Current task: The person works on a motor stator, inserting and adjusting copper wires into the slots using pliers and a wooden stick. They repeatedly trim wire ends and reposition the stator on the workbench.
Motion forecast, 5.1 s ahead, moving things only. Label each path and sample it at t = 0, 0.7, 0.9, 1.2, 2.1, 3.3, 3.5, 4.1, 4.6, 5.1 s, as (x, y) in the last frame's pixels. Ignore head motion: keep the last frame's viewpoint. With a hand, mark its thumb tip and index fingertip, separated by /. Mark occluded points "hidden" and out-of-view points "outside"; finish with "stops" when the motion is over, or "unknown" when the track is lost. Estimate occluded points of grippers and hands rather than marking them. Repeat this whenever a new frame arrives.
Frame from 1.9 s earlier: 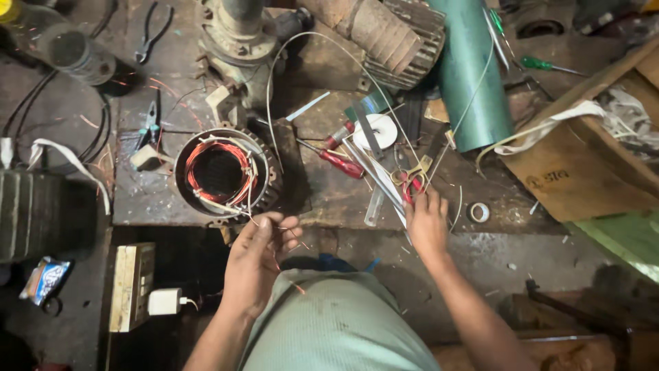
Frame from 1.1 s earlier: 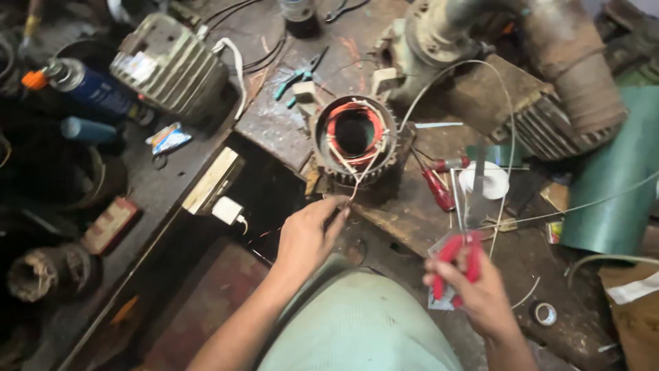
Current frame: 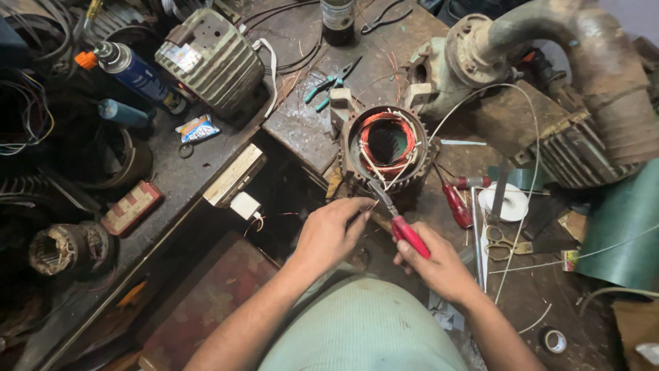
red-handled pliers: (399, 222) (401, 237) (401, 262) (408, 292) (373, 277) (383, 255) (371, 266) (378, 267) (381, 256) (380, 253)
teal-handled needle-nose pliers: (334, 82) (334, 82) (334, 82) (339, 77) (340, 192) (350, 192) stops
left hand: (368, 216)/(371, 203) (335, 191)/(340, 188) (307, 73)/(310, 64) (336, 75)/(332, 62) (324, 188)/(316, 179) (337, 190)/(329, 174) (339, 188)/(330, 173) (338, 188)/(330, 174) (337, 190)/(329, 176) (335, 192)/(327, 176)
right hand: (401, 243)/(398, 237) (395, 251)/(395, 236) (394, 281)/(399, 262) (391, 297)/(412, 292) (361, 282)/(371, 288) (373, 279)/(403, 254) (347, 272)/(366, 251) (368, 272)/(366, 272) (363, 262)/(383, 268) (359, 260)/(386, 248)

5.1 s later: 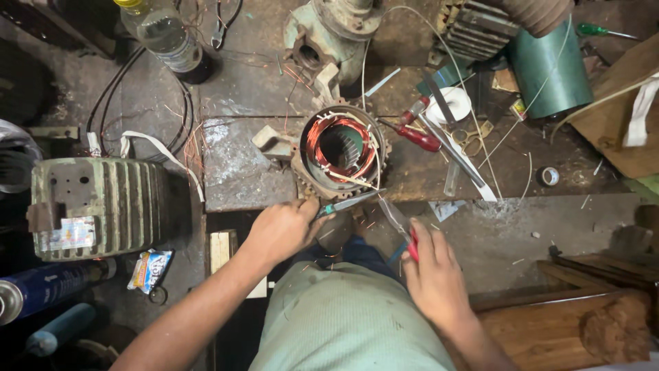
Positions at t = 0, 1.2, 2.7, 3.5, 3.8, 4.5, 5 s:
red-handled pliers: (407, 235) (421, 156) hidden hidden hidden hidden hidden
teal-handled needle-nose pliers: (334, 207) (247, 144) stops
left hand: (328, 218)/(309, 210) (364, 203)/(357, 178) (370, 174)/(360, 176) (369, 185)/(360, 180) (365, 186)/(354, 177) (376, 181)/(370, 171) (379, 181)/(370, 176)
right hand: (395, 255)/(409, 228) (422, 158)/(420, 146) (375, 164)/(370, 161) (376, 175)/(374, 169) (377, 173)/(372, 165) (393, 161)/(388, 157) (392, 160)/(384, 153)

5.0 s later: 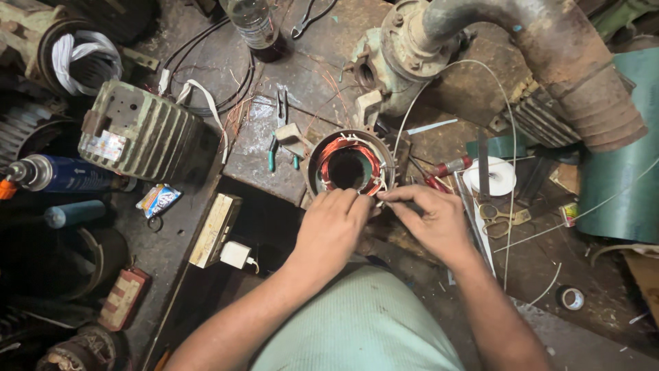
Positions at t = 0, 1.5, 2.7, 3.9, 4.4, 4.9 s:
left hand: (369, 218)/(362, 209) (331, 175)/(324, 166) (330, 191)/(336, 173) (295, 209)/(288, 191) (342, 229)/(324, 197) (309, 224)/(319, 195)
right hand: (394, 204)/(388, 194) (368, 150)/(371, 143) (360, 149)/(366, 141) (379, 162)/(386, 121) (386, 184)/(375, 157) (535, 137)/(490, 178)

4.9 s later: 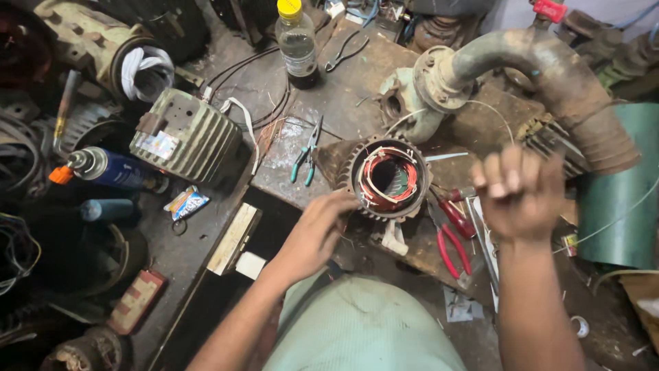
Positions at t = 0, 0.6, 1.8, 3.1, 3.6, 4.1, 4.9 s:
left hand: (343, 228)/(356, 201) (397, 218)/(394, 213) (379, 253)/(384, 253) (400, 191)/(410, 178) (390, 273)/(395, 262) (396, 266)/(399, 257) (493, 335)/(491, 322)
right hand: (553, 157)/(513, 191) (397, 244)/(407, 215) (399, 262)/(403, 256) (441, 359)/(460, 360) outside/(515, 359) (483, 339)/(491, 337) (489, 314)/(497, 285)

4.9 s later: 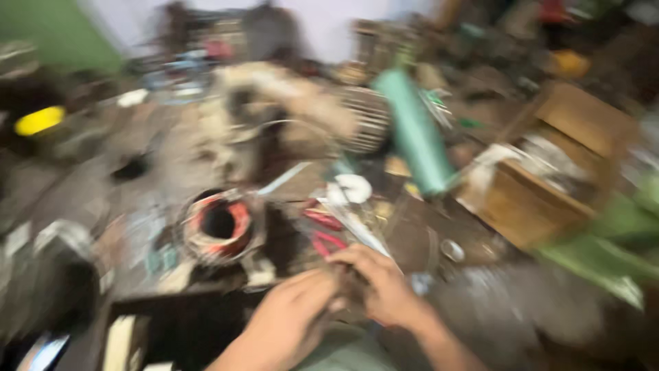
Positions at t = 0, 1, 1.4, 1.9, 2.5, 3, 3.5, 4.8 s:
left hand: (341, 311)/(332, 301) (230, 264)/(231, 255) (232, 260)/(231, 252) (326, 320)/(337, 284) (239, 269)/(241, 251) (246, 265)/(248, 255) (252, 234)/(245, 239) (261, 204)/(236, 192)
right hand: (337, 294)/(338, 264) (356, 251)/(348, 245) (337, 290)/(322, 278) (263, 269)/(251, 257) (361, 256)/(364, 244) (290, 270)/(280, 258) (281, 219)/(280, 214) (326, 216)/(321, 203)

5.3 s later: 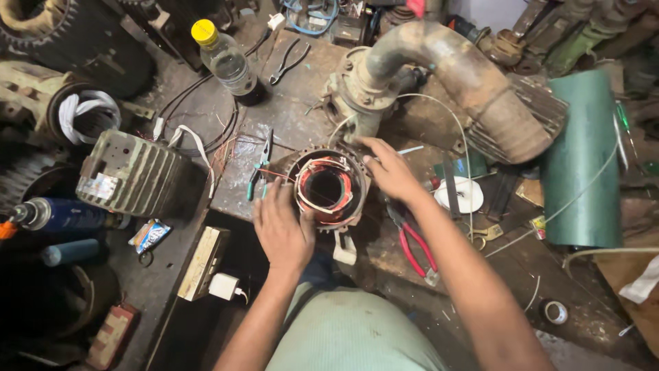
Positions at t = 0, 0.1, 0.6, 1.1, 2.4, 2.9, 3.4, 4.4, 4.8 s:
short white insulating sleeve: (438, 222) (438, 222) (438, 222) (438, 222) (438, 222) (438, 222) (438, 222) (437, 221) (377, 227)
left hand: (312, 203)/(288, 181) (311, 201)/(292, 178) (299, 189)/(289, 168) (350, 242)/(362, 220) (359, 200)/(361, 187) (361, 211)/(357, 197) (364, 248)/(364, 253) (382, 263)/(376, 255) (381, 267)/(375, 262)
right hand: (357, 150)/(347, 128) (346, 146)/(332, 128) (352, 159)/(346, 149) (418, 206)/(416, 206) (398, 228)/(394, 211) (396, 230)/(399, 227) (447, 198)/(445, 193) (452, 197)/(446, 191) (375, 214)/(373, 205)

